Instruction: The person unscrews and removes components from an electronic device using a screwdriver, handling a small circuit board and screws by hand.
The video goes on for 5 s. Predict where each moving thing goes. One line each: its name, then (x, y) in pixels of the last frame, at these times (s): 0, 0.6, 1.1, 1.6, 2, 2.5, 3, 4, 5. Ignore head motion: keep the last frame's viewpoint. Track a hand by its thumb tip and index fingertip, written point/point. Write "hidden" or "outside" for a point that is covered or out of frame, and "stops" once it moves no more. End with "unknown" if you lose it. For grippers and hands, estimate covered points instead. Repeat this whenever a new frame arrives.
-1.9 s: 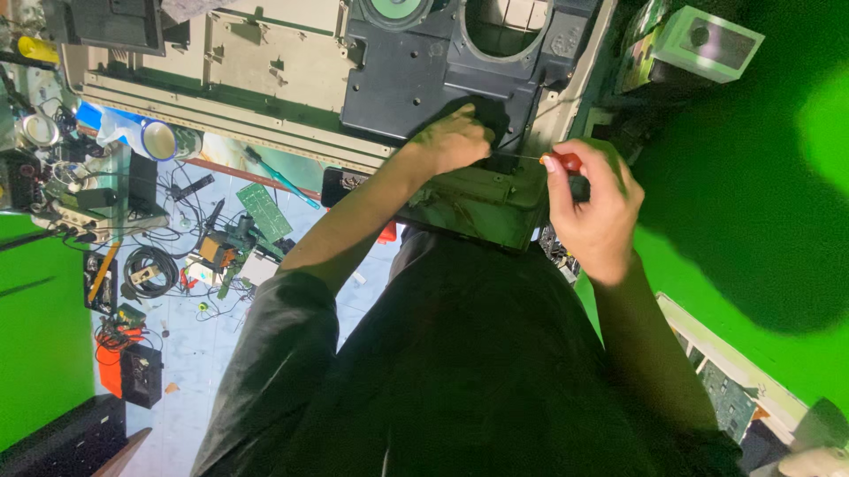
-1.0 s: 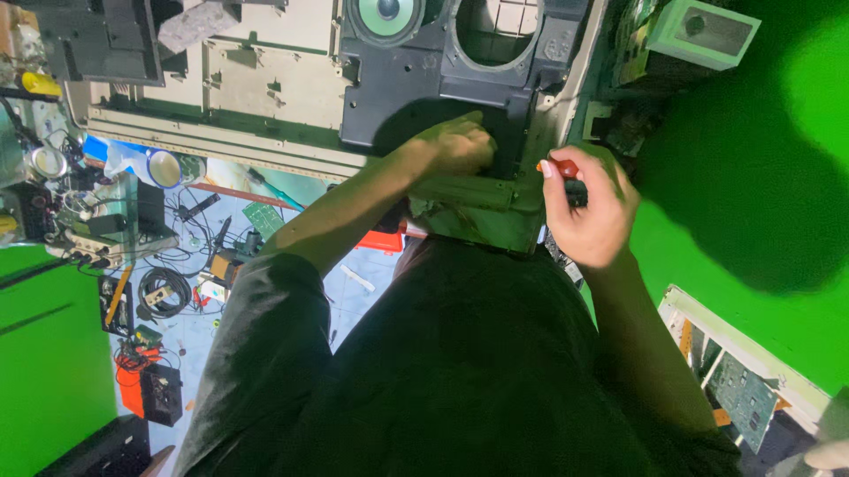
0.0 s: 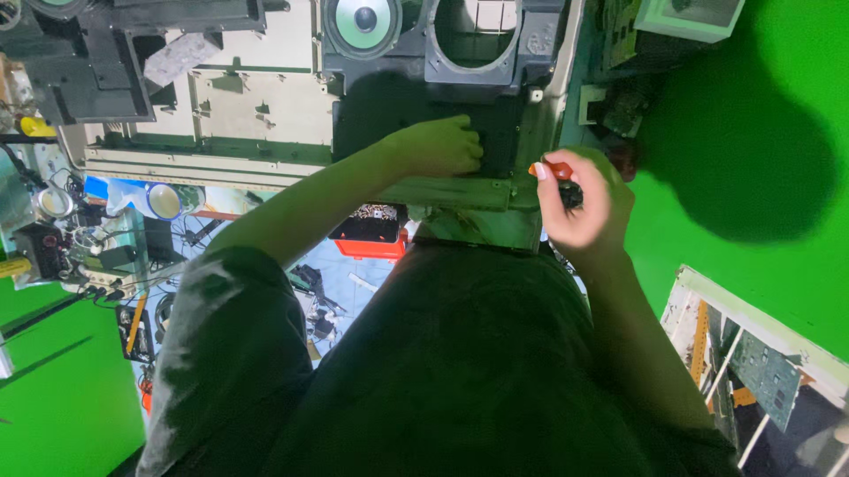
orange-handled screwdriver: (550, 171) (517, 208) (392, 227) (295, 195) (289, 199) (302, 213) (329, 222) (404, 201) (363, 202)
left hand: (467, 158)/(474, 151) (403, 209)/(401, 199) (356, 262)/(356, 259) (298, 242)/(294, 237) (273, 256)/(285, 245) (267, 280)/(284, 275) (265, 270)/(271, 271) (329, 241)/(340, 240) (309, 199)/(303, 162)
right hand: (540, 167)/(552, 157) (530, 204)/(540, 195) (380, 245)/(371, 234) (304, 225)/(300, 223) (294, 237)/(289, 234) (289, 229)/(297, 217) (344, 213)/(334, 194) (409, 192)/(404, 191) (356, 197)/(368, 191)

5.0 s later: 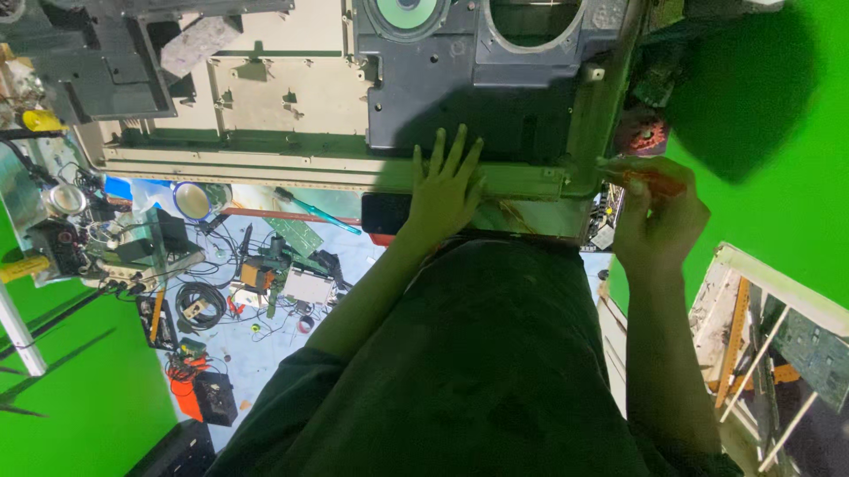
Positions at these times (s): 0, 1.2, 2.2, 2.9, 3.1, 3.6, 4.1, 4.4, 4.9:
orange-handled screwdriver: (639, 178) (738, 158) (770, 129) (724, 129) (715, 136) (685, 176) (688, 171) (698, 194) (743, 177)
left hand: (482, 181)/(478, 139) (505, 164)/(500, 124) (512, 157)/(499, 119) (574, 183)/(508, 150) (577, 182)/(510, 148) (575, 180)/(506, 148) (577, 181)/(508, 149) (577, 184)/(508, 151) (579, 190)/(511, 154)
right hand: (637, 173)/(640, 164) (733, 162)/(731, 141) (772, 133)/(762, 114) (710, 132)/(706, 124) (698, 135)/(696, 126) (664, 181)/(667, 162) (667, 173)/(675, 152) (671, 191)/(676, 175) (726, 177)/(720, 160)

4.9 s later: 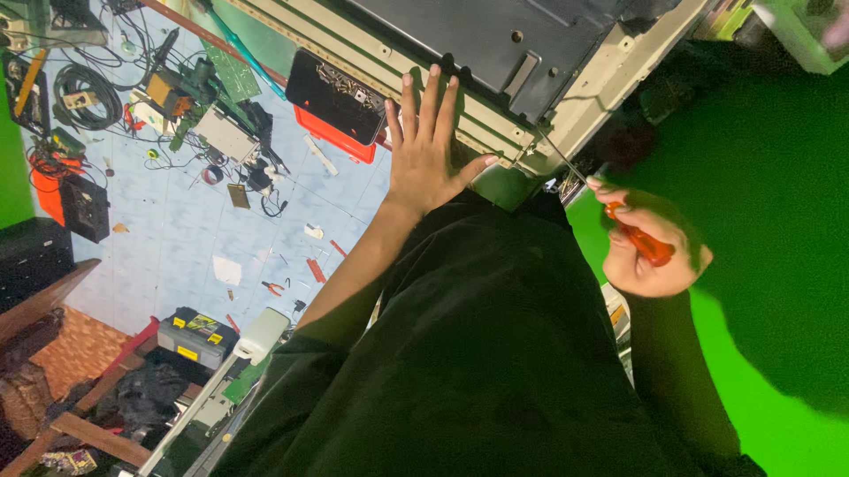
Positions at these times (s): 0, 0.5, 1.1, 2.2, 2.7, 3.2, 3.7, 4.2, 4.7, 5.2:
orange-handled screwdriver: (629, 229) (652, 221) (624, 210) (562, 183) (555, 167) (555, 143) (575, 121) (584, 89) (576, 108) (572, 93)
left hand: (497, 160)/(449, 81) (497, 157)/(450, 79) (497, 157)/(449, 77) (542, 155)/(555, 147) (547, 168)/(557, 158) (553, 152)/(535, 154) (562, 134)/(575, 118) (551, 103)/(581, 89) (550, 107)/(568, 99) (538, 97)/(564, 84)
right hand: (615, 222)/(621, 202) (637, 219)/(648, 199) (613, 198)/(622, 188) (552, 165)/(562, 152) (558, 155)/(559, 133) (553, 134)/(542, 151) (565, 129)/(581, 107) (581, 107)/(588, 77) (595, 142)/(571, 93) (589, 91)/(583, 69)

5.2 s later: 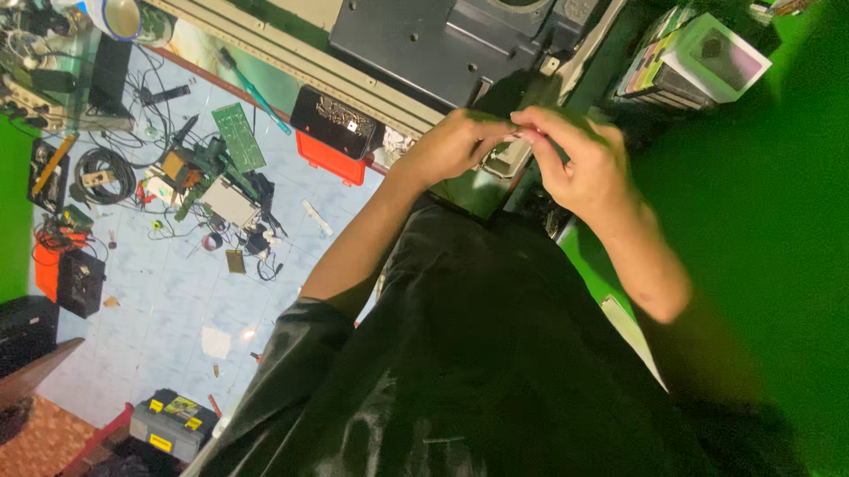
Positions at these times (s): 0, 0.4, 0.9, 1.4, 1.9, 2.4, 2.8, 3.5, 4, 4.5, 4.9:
orange-handled screwdriver: (523, 134) (519, 136) (506, 130) (525, 124) (533, 120) (523, 137) (530, 127) (532, 138) (541, 114) (530, 123) (542, 97)
left hand: (499, 142)/(519, 132) (500, 143)/(509, 136) (504, 137)/(510, 132) (516, 133)/(524, 126) (516, 131)/(520, 122) (506, 144)/(521, 138) (512, 140)/(522, 132) (516, 144)/(529, 136) (517, 134)/(525, 127) (521, 134)/(530, 121) (522, 126)/(529, 119)
right hand: (531, 126)/(524, 109) (520, 142)/(500, 115) (514, 136)/(502, 111) (532, 130)/(524, 104) (539, 121)/(528, 80) (533, 147)/(511, 109) (546, 129)/(540, 106) (559, 132)/(552, 162) (522, 110)/(544, 106) (514, 133)/(528, 123) (532, 106)/(557, 95)

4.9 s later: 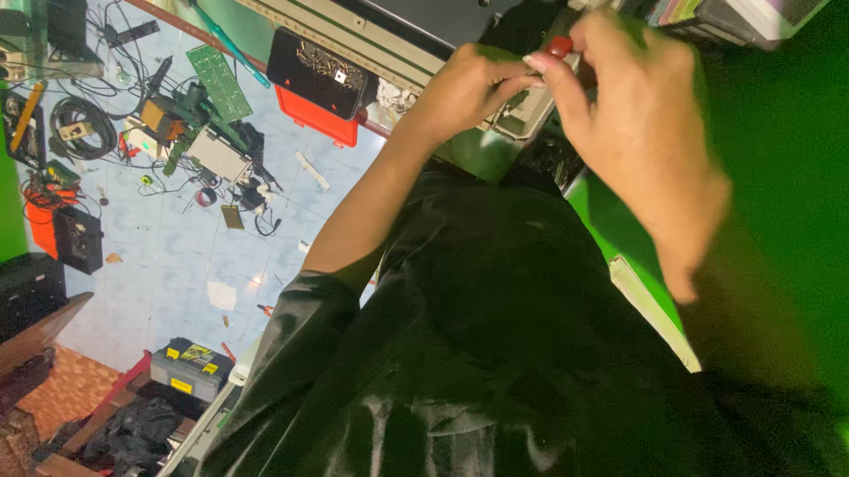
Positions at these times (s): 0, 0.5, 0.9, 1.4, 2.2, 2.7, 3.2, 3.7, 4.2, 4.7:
orange-handled screwdriver: (554, 50) (530, 88) (544, 84) (547, 78) (558, 73) (568, 77) (571, 78) (577, 82) (562, 71) (558, 77)
left hand: (531, 84)/(538, 77) (522, 98)/(533, 87) (529, 97)/(549, 79) (531, 87)/(540, 76) (533, 87)/(537, 73) (538, 86)/(536, 69) (542, 95)/(536, 80) (548, 96)/(551, 75) (541, 91)/(545, 70) (536, 94)/(543, 82)
right hand: (545, 62)/(574, 47) (534, 112)/(538, 75) (549, 96)/(545, 39) (540, 84)/(546, 38) (553, 85)/(568, 32) (552, 77)/(563, 32) (554, 78)/(561, 44) (570, 82)/(573, 38) (570, 82)/(574, 34) (560, 90)/(552, 45)

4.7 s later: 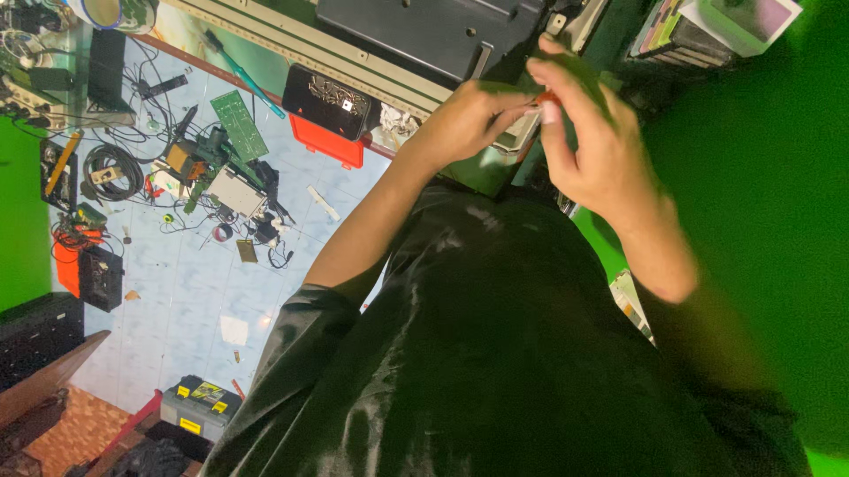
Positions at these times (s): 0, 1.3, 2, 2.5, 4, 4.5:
orange-handled screwdriver: (545, 99) (581, 84) (587, 91) (621, 91) (358, 167) (437, 132)
left hand: (528, 116)/(533, 105) (486, 137)/(501, 101) (505, 120)/(505, 118) (502, 122)/(505, 113) (353, 199)/(364, 174) (392, 171)/(407, 159)
right hand: (547, 110)/(536, 71) (580, 88)/(588, 63) (581, 94)/(595, 64) (613, 90)/(630, 60) (334, 153)/(331, 151) (423, 124)/(437, 102)

